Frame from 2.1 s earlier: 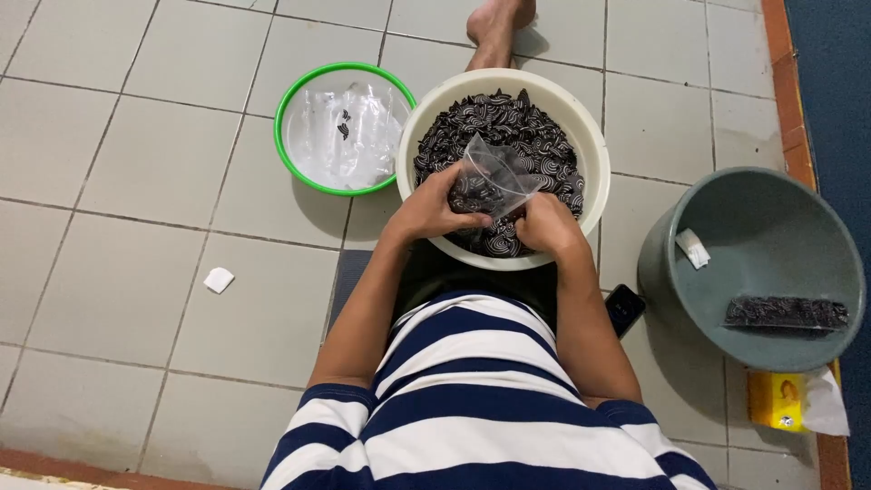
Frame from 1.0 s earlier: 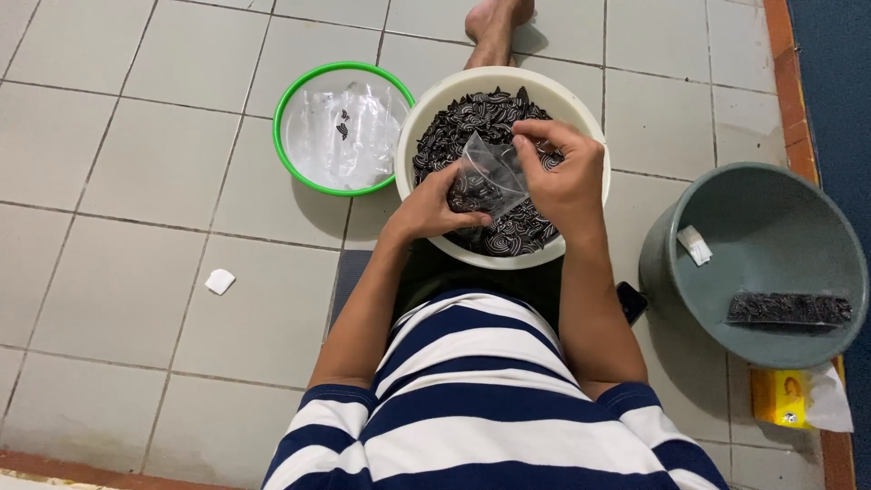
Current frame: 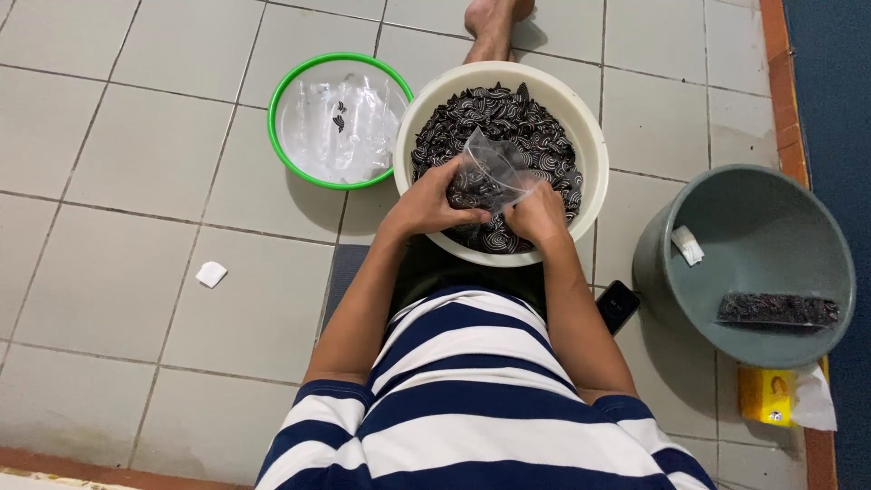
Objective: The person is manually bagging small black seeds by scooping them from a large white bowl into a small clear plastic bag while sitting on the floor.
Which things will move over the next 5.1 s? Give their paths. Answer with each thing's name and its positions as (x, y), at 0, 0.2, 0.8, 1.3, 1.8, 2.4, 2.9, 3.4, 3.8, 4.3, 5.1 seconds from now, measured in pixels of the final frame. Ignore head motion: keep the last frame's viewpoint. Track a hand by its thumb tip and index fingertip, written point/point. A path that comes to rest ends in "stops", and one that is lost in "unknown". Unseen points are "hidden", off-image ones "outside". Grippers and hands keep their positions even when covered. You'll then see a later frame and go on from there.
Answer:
right hand: (511, 208)/(513, 194) (510, 208)/(512, 193) (540, 151)/(540, 141) (523, 141)/(526, 126) (511, 213)/(520, 193) (513, 205)/(509, 192) (535, 155)/(540, 149) (552, 152)/(551, 139) (508, 209)/(518, 184) (504, 213)/(516, 200) (509, 199)/(511, 189)

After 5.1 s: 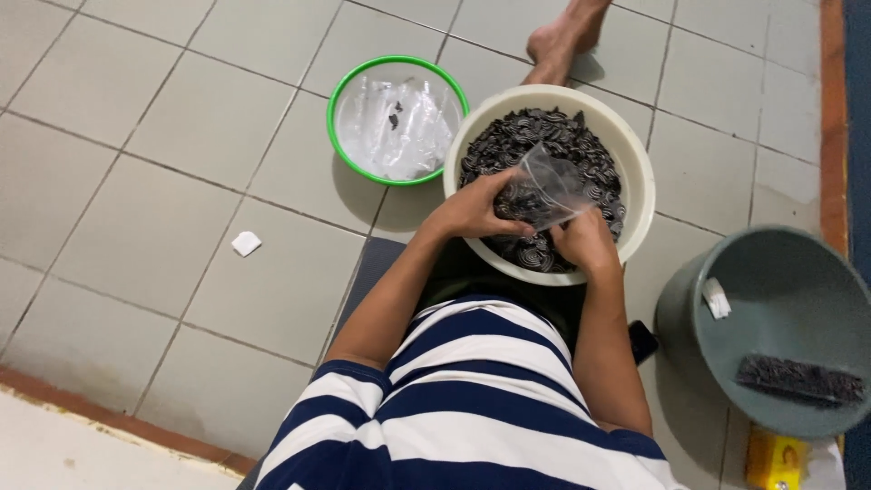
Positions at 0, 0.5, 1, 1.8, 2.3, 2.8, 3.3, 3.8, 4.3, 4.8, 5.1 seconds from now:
right hand: (551, 221)/(554, 211) (608, 169)/(618, 176) (595, 186)/(593, 174) (608, 181)/(603, 167) (584, 194)/(582, 172) (532, 236)/(537, 224) (538, 237)/(539, 227) (607, 168)/(614, 164) (608, 172)/(614, 150) (534, 237)/(537, 226) (541, 229)/(538, 220)

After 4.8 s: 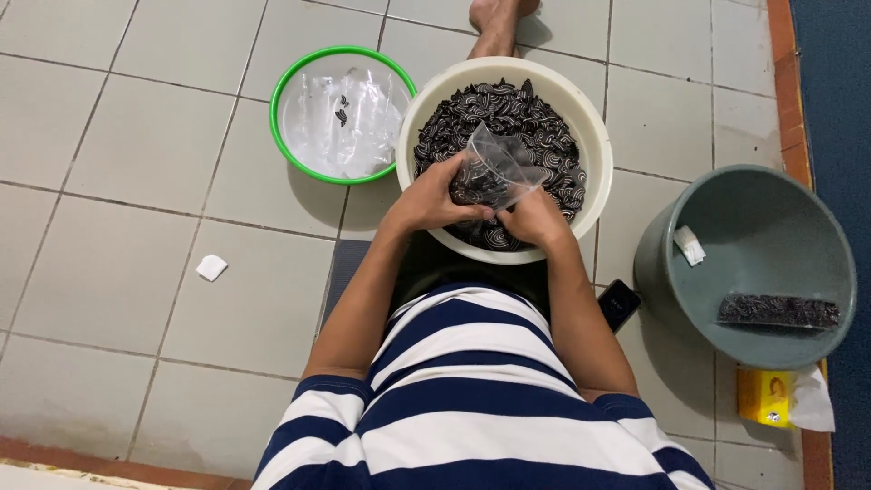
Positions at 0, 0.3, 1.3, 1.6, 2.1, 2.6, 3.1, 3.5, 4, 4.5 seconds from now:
right hand: (501, 214)/(503, 203) (507, 206)/(503, 197) (552, 147)/(550, 140) (539, 150)/(529, 137) (508, 205)/(504, 190) (502, 212)/(507, 202) (530, 165)/(529, 142) (547, 150)/(549, 134) (517, 202)/(512, 182) (506, 209)/(508, 199)

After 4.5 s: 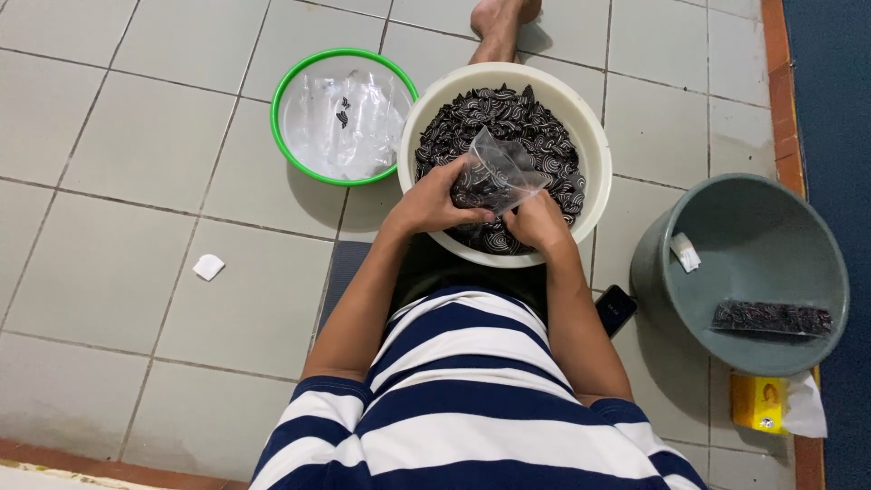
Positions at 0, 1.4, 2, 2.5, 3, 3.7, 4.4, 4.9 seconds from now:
clear plastic zip bag: (497, 174) (492, 174) (498, 174) (497, 175) (481, 174) (497, 179) (540, 185) (499, 188)
left hand: (492, 223)/(489, 173) (491, 223)/(489, 174) (492, 221)/(490, 174) (490, 226)/(490, 175) (486, 212)/(483, 166) (503, 199)/(501, 155) (534, 226)/(530, 172) (496, 195)/(489, 148)
right hand: (506, 212)/(508, 203) (515, 180)/(508, 180) (556, 140)/(544, 127) (558, 138)/(534, 117) (558, 163)/(547, 147) (513, 235)/(510, 189) (519, 214)/(529, 188) (492, 219)/(493, 192)

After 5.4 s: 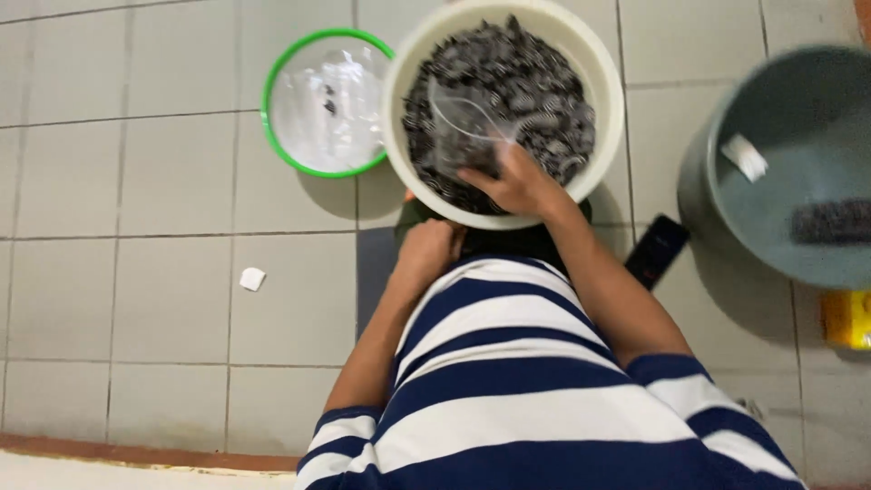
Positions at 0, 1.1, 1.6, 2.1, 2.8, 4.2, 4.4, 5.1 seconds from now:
clear plastic zip bag: (470, 136) (458, 92) (435, 100) (434, 97) (407, 117) (383, 99) stops
large white bowl of dark snacks: (502, 112) (502, 112) (467, 101) (418, 106) (410, 108) (389, 98) stops
left hand: (457, 243)/(453, 247) (387, 164)/(403, 162) (391, 146)/(364, 134) (374, 170)/(344, 145) (371, 174)/(329, 149) (412, 143)/(348, 65) (411, 142)/(353, 66) (410, 143)/(361, 74)
right hand: (455, 169)/(458, 144) (451, 133)/(443, 95) (431, 145)/(422, 115) (428, 146)/(415, 108) (412, 157)/(392, 130) (435, 126)/(419, 112) (432, 135)/(432, 122) (459, 74)/(444, 26)

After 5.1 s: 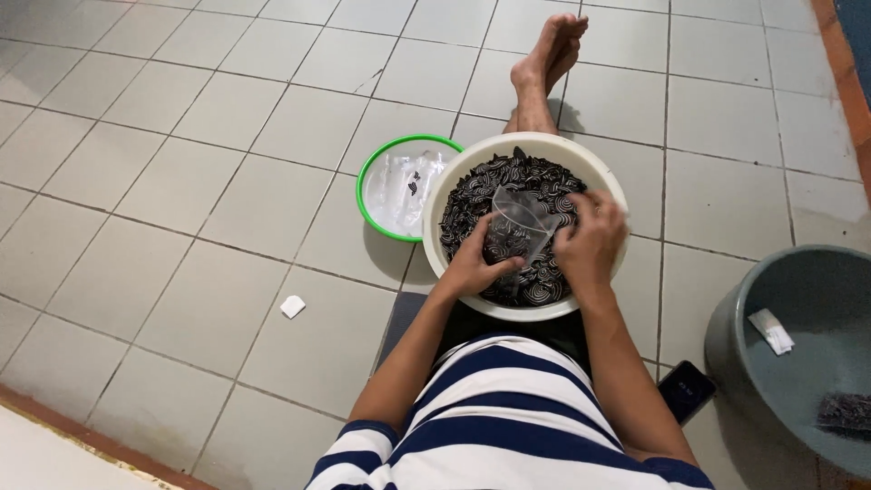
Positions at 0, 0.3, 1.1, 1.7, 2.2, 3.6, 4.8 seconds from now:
right hand: (571, 234)/(570, 202) (607, 230)/(624, 197) (608, 220)/(620, 186) (530, 266)/(527, 246) (532, 268)/(531, 264) (544, 229)/(530, 212) (556, 219)/(542, 188)

